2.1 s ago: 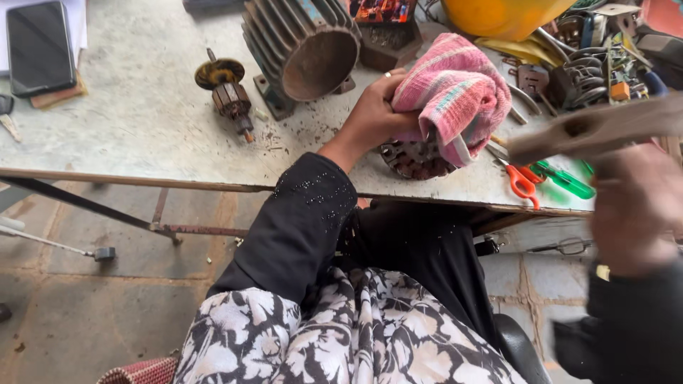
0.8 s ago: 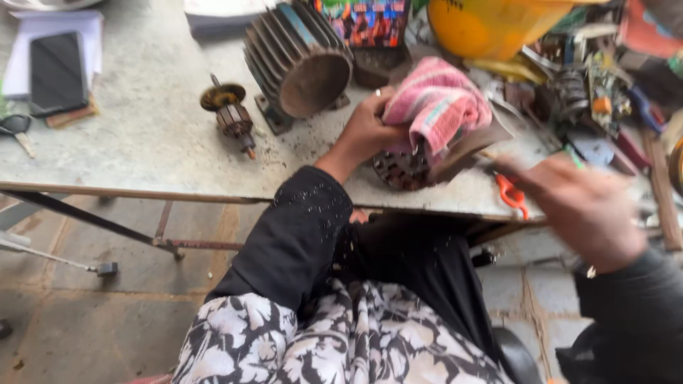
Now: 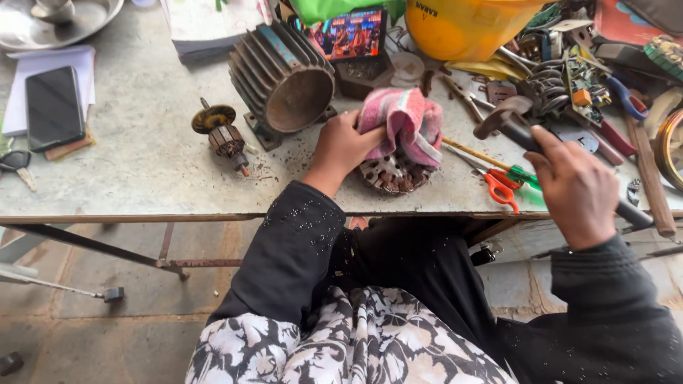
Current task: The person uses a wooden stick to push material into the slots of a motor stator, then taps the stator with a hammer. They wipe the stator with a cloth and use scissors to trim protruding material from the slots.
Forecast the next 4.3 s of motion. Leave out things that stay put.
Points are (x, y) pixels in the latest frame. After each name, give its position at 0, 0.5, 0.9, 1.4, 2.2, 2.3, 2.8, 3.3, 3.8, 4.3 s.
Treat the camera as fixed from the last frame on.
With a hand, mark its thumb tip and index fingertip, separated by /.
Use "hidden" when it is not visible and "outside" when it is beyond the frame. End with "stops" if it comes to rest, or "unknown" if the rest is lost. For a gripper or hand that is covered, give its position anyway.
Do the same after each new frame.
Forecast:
metal hammer with dark handle: (534, 144) (518, 144) stops
pink striped cloth: (403, 125) (396, 132) (400, 133) (355, 145) (337, 153) (330, 150) (331, 153) (335, 169) (301, 166) (314, 164)
left hand: (390, 129)/(372, 121) (377, 125)/(360, 115) (387, 138)/(372, 111) (305, 133)/(318, 130) (341, 206)/(343, 184) (322, 204)/(326, 192) (334, 204)/(305, 191) (296, 190)/(304, 186) (127, 201)/(154, 179) (100, 199)/(111, 183)
right hand: (525, 155)/(535, 127) (512, 168)/(512, 151) (502, 192)/(504, 177) (508, 198)/(505, 186) (382, 164)/(373, 141) (386, 142)/(378, 131) (381, 222)/(374, 181) (396, 182)/(394, 157) (427, 151)/(424, 125) (424, 130)/(424, 113)

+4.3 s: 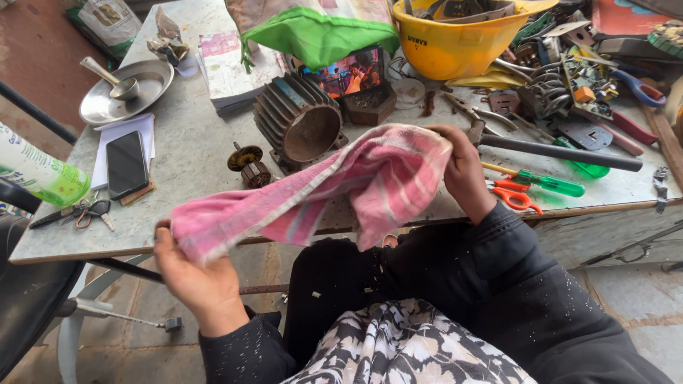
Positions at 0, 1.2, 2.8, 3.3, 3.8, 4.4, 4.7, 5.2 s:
pink striped cloth: (331, 187) (299, 213) hidden hidden (128, 373) (164, 305) (335, 282) (364, 286)
round slotted motor stator: hidden (426, 137) (390, 184) stops
left hand: (160, 230)/(169, 218) (214, 238)/(212, 219) unknown
right hand: (432, 145)/(431, 130) (459, 128)/(444, 119) (408, 304)/(404, 298) (424, 264)/(425, 259) (375, 319)/(363, 289) (352, 319)/(339, 269) (368, 284)/(358, 266) (413, 251)/(391, 257)

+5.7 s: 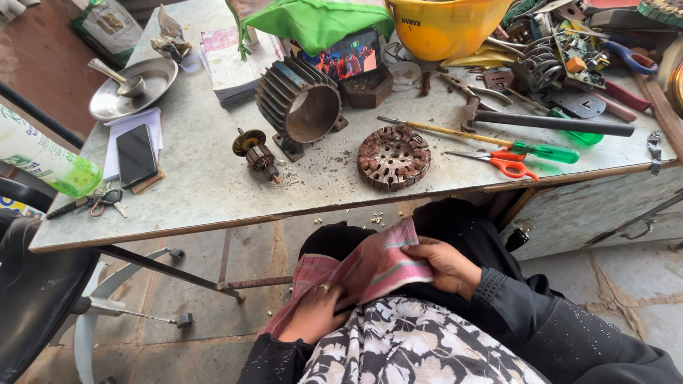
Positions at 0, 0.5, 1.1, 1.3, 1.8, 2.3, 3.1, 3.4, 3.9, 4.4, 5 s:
pink striped cloth: (363, 269) (383, 254) (371, 264) (367, 262) (368, 271) (370, 251) (319, 223) (370, 229) (401, 275) (407, 270) (424, 257)
left hand: (344, 308)/(339, 293) (321, 273)/(306, 250) (341, 253)/(329, 236) (307, 251)/(304, 234) (361, 268)/(345, 246) (311, 250)/(320, 248) (257, 237)/(256, 216) (283, 264)/(291, 245) (299, 359)/(303, 339) (365, 342)/(372, 325) (375, 256)/(373, 225)
right hand: (411, 237)/(401, 237) (437, 208)/(425, 208) (415, 267)/(388, 245) (419, 251)/(393, 234) (408, 272)/(380, 254) (426, 233)/(403, 222) (434, 187)/(428, 180) (446, 184)/(439, 178) (507, 264)/(502, 236) (508, 237)/(502, 202) (499, 195)/(499, 164)

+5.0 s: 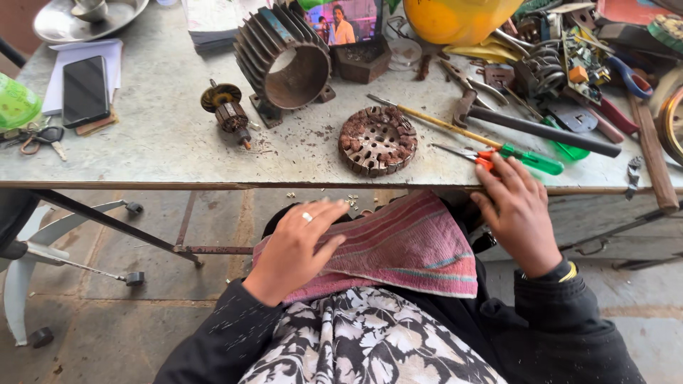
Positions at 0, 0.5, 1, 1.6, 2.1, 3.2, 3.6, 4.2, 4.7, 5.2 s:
round slotted motor stator: (377, 140) (376, 141) (374, 153) (375, 154) (379, 151) (335, 123) (373, 153) (378, 151) (384, 157) (387, 162)
orange-handled scissors: (477, 158) (493, 182) (538, 160) (537, 164) (537, 162) (534, 162) (534, 162) (538, 165) (462, 206) (430, 237)
left hand: (342, 239)/(345, 208) (383, 201)/(384, 151) (375, 199)/(381, 167) (370, 204)/(366, 166) (372, 189)/(375, 162) (317, 122)/(307, 128) (363, 195)/(373, 194) (349, 168)/(347, 148) (373, 160)/(360, 134) (381, 193)/(365, 145)
right hand: (475, 195)/(482, 164) (493, 191)/(498, 167) (542, 164)/(528, 161) (544, 168)/(532, 166) (543, 167)/(533, 165) (535, 165)/(526, 165) (537, 164)/(528, 166) (551, 166)/(535, 161) (469, 216)/(450, 204) (435, 254)/(422, 239)

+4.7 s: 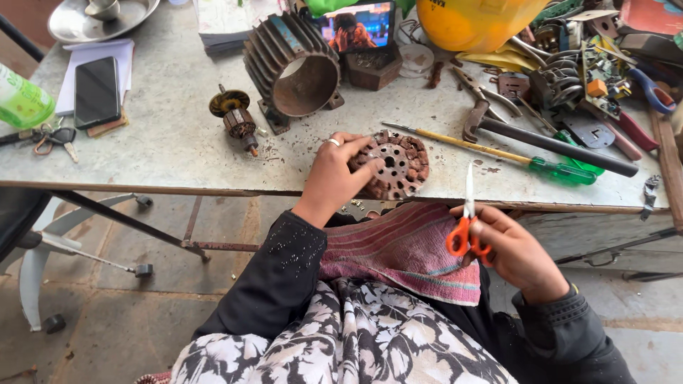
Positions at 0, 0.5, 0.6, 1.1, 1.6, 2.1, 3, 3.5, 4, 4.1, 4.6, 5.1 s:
round slotted motor stator: (391, 164) (394, 170) (394, 169) (406, 164) stops
orange-handled scissors: (468, 219) (436, 249) (438, 255) (438, 247) (432, 252) (435, 252) (431, 247) (427, 236) (430, 245) (434, 245) (428, 237) (422, 234)
left hand: (379, 167)/(367, 139) (387, 201)/(372, 152) (380, 203)/(375, 155) (421, 174)/(397, 143) (429, 158)/(425, 141) (428, 157)/(425, 141) (424, 155)/(423, 139) (426, 156)/(424, 141) (428, 158)/(424, 142) (428, 157)/(423, 141) (427, 154)/(425, 139) (430, 151)/(425, 139)
right hand: (475, 226)/(457, 213) (440, 264)/(426, 247) (439, 267)/(425, 252) (437, 250)/(425, 243) (432, 256)/(424, 248) (434, 256)/(425, 247) (430, 250)/(424, 241) (425, 240)/(426, 228) (436, 235)/(419, 246) (441, 234)/(424, 245) (426, 238)/(424, 233) (423, 229)/(417, 228)

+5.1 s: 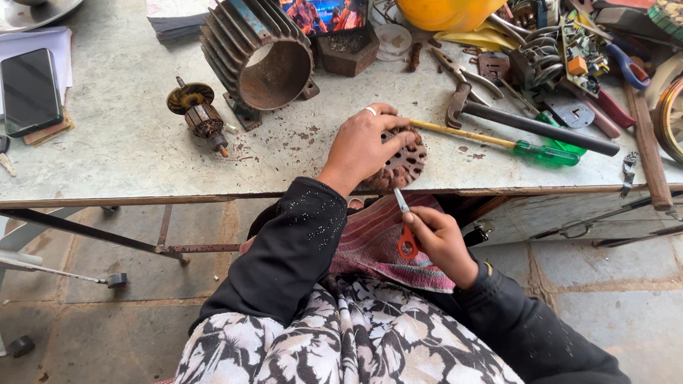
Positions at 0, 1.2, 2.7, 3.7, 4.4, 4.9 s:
orange-handled scissors: (407, 222) (422, 213) (420, 220) (426, 224) (419, 222) (406, 205)
left hand: (411, 137)/(404, 124) (411, 127)/(397, 114) (400, 130)/(390, 118) (405, 126)/(397, 113) (402, 126)/(395, 113) (398, 129)/(389, 116)
right hand: (407, 217)/(401, 216) (415, 228)/(417, 204) (413, 244)/(417, 197) (420, 244)/(422, 199) (413, 233)/(415, 190) (399, 225)/(409, 185)

